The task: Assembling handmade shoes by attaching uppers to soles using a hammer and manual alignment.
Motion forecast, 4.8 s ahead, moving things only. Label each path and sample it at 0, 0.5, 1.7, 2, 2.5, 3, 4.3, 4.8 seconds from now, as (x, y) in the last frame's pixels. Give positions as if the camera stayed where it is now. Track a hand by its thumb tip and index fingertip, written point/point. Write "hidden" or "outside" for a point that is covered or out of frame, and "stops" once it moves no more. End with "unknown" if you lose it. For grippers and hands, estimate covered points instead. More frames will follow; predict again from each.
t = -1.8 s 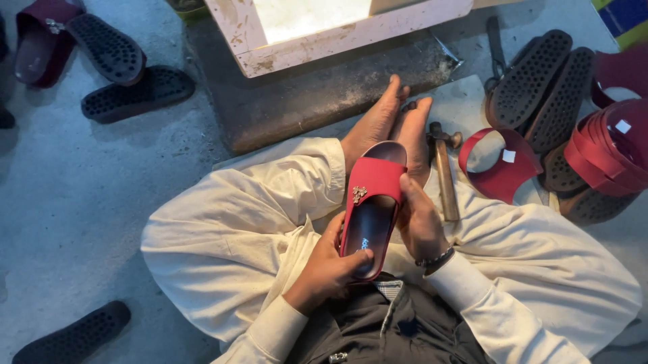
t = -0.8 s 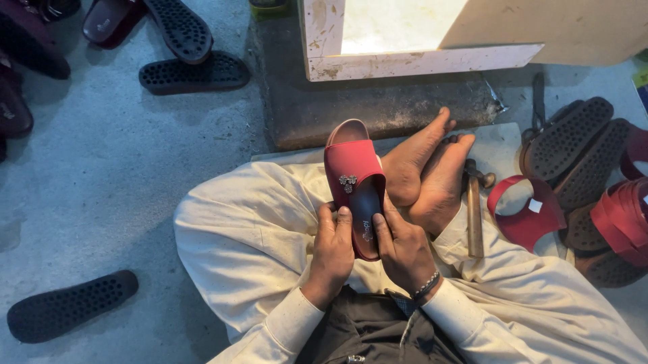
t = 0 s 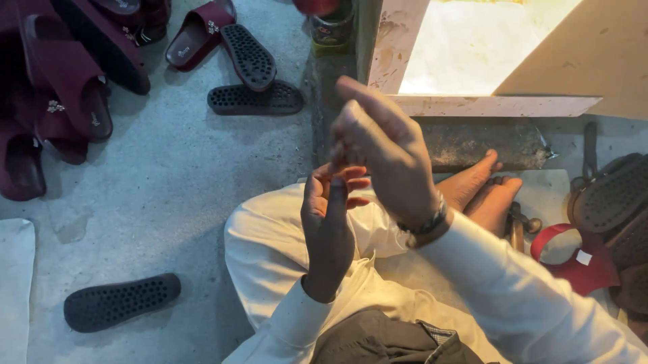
stack of red uppers: outside outside outside outside outside outside outside (557, 258)
left hand: (339, 176)/(346, 167) (493, 286)/(503, 267) outside outside outside outside (577, 352)/(553, 326) (556, 259)/(526, 251)
right hand: (349, 114)/(340, 85) (488, 281)/(484, 280) outside outside outside outside/(564, 362) outside (576, 303)/(581, 285)

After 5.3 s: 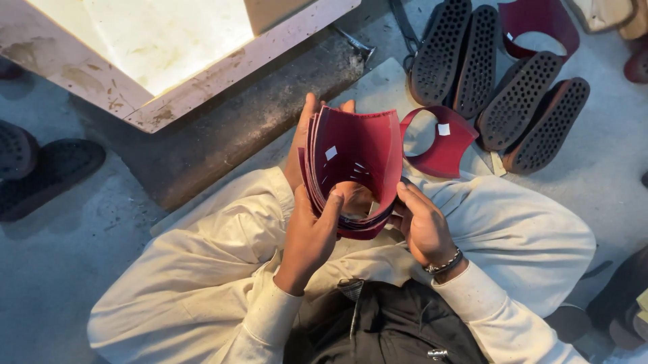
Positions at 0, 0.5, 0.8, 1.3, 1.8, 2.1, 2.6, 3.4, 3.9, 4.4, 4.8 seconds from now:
stack of red uppers: (352, 170) (301, 175) (238, 135) (355, 149) (436, 158) (433, 175) (358, 226) (377, 221) (379, 230) (380, 234) (423, 228)
left hand: (335, 186)/(319, 184) (288, 199)/(288, 206) (226, 178)/(233, 178) (318, 177)/(313, 150) (416, 184)/(389, 143) (417, 207)/(394, 169) (325, 221)/(321, 218) (350, 273)/(336, 209) (343, 276)/(337, 220) (352, 278)/(345, 221) (382, 240)/(377, 178)
right hand: (398, 187)/(385, 184) (351, 176)/(338, 184) (316, 154)/(309, 139) (365, 163)/(368, 153) (430, 192)/(431, 181) (444, 179)/(466, 164) (388, 205)/(384, 193) (418, 224)/(420, 207) (428, 250)/(423, 236) (415, 254)/(391, 217) (442, 220)/(428, 200)

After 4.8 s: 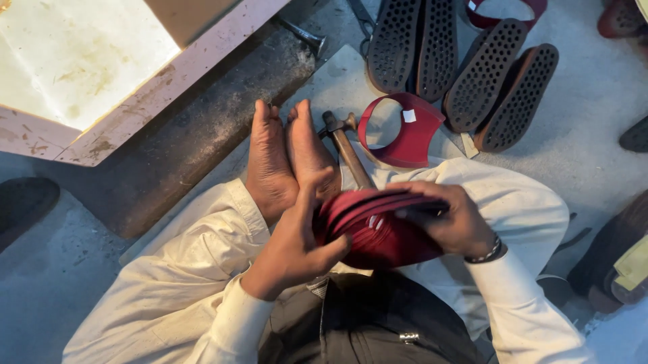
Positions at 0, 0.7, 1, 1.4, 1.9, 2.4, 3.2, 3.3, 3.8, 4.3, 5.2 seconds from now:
stack of red uppers: (380, 227) (413, 139) (416, 144) (269, 117) (76, 62) (27, 21) outside outside (28, 17) stops
left hand: (344, 242)/(335, 175) (391, 127)/(362, 111) (385, 125)/(371, 118) (235, 162)/(238, 160) (36, 77)/(91, 101) outside/(26, 60) outside outside (199, 89)/(175, 70) (372, 156)/(369, 140) (419, 171)/(418, 162)
right hand: (406, 211)/(392, 190) (421, 135)/(429, 123) (428, 136)/(433, 120) (396, 108)/(354, 111) (247, 146)/(247, 139) (247, 156)/(255, 135) (252, 162)/(260, 138) (249, 162)/(257, 138) (266, 139)/(268, 135) (398, 124)/(394, 122) (486, 120)/(493, 132)

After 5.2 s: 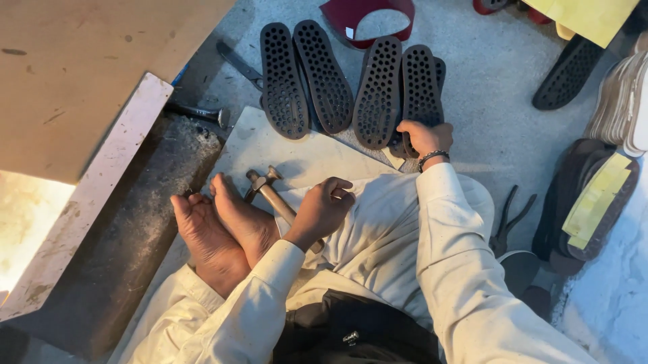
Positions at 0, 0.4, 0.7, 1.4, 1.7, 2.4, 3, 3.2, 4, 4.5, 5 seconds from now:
pair of perforated soles: (423, 97) (359, 114) (223, 186) (144, 235) (148, 243) (5, 126) (92, 32) (92, 43) hidden hidden hidden
pair of perforated soles: (378, 92) (378, 92) (378, 92) (378, 92) (378, 92) (378, 92) (378, 92) (378, 92) (378, 92) (384, 87) (363, 113)
left hand: (350, 198)/(350, 186) (342, 186)/(309, 170) (239, 215)/(227, 215) (171, 280)/(149, 278) (177, 290)/(152, 286) (12, 135)/(11, 145) (74, 50)/(82, 58) (57, 50)/(86, 48) (108, 208)/(112, 205) (297, 238)/(299, 224) (304, 233)/(288, 216)
right hand: (402, 124)/(417, 129) (349, 168)/(384, 142) (239, 230)/(253, 194) (100, 285)/(116, 183) (101, 279)/(102, 215) (168, 250)/(165, 221) (188, 214)/(199, 220) (191, 229)/(174, 206) (182, 216)/(181, 210) (360, 137)/(408, 90) (331, 167)/(375, 118)

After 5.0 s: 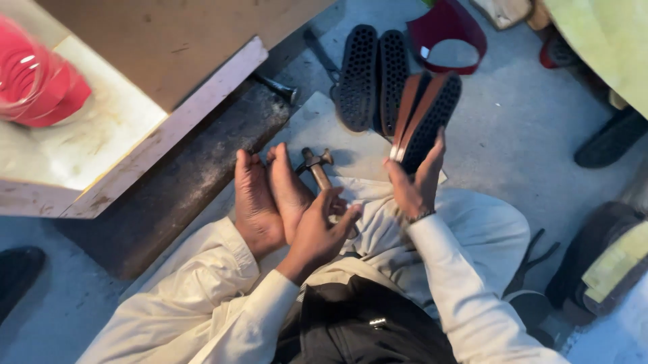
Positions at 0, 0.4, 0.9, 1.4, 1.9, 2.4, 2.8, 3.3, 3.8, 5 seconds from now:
pair of perforated soles: (425, 121) (180, 176) (80, 73) (140, 29) (127, 23) (119, 22) (118, 21) (102, 33) stops
black and brown perforated sole: (393, 76) (393, 76) (393, 76) (393, 76) (393, 76) (393, 76) (393, 76) (393, 76) (392, 77) (306, 208)
left hand: (354, 209)/(337, 193) (232, 204)/(190, 187) (105, 86)/(53, 82) (141, 30)/(115, 33) (137, 27)/(124, 33) (138, 30)/(127, 41) (139, 31)/(130, 42) (115, 57)/(103, 56) (287, 230)/(289, 225) (294, 236)/(286, 229)
right hand: (386, 160)/(437, 127) (220, 229)/(193, 173) (235, 202)/(244, 157) (252, 205)/(256, 168) (244, 203)/(245, 165) (246, 201)/(246, 165) (244, 200)/(245, 164) (239, 198)/(239, 163) (371, 125)/(404, 91) (310, 260)/(324, 216)

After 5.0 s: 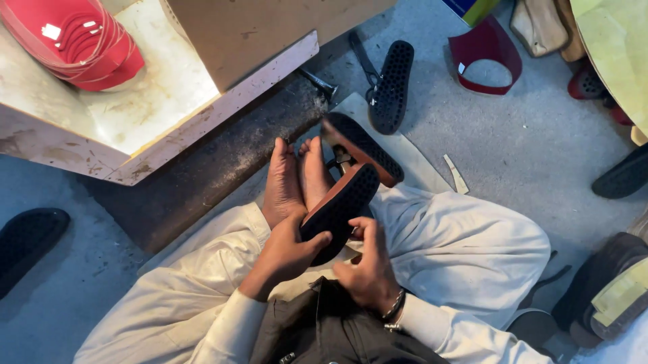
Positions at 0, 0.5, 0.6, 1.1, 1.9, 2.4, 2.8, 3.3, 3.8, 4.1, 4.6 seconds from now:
black and brown perforated sole: (340, 210) (298, 228) (306, 232) (270, 237) (152, 45) (159, 55) (155, 51) (147, 41) (141, 38) stops
black and brown perforated sole: (362, 149) (362, 149) (362, 149) (362, 149) (362, 149) (362, 149) (362, 149) (362, 149) (362, 149) (351, 139) (345, 160)
left hand: (326, 236)/(316, 229) (297, 258)/(293, 246) (302, 266)/(290, 246) (277, 268)/(266, 234) (156, 61)/(147, 60) (151, 70)/(140, 70) (144, 65)/(137, 62) (184, 75)/(137, 59) (177, 83)/(136, 67) (310, 192)/(304, 183) (324, 155)/(315, 146)
right hand: (339, 262)/(355, 220) (322, 185)/(328, 163) (299, 184)/(305, 170) (244, 200)/(270, 154) (277, 209)/(285, 167) (278, 208)/(284, 167) (279, 207)/(285, 167) (277, 206)/(284, 166) (279, 190)/(282, 164) (344, 155)/(360, 128) (372, 162)/(364, 124)

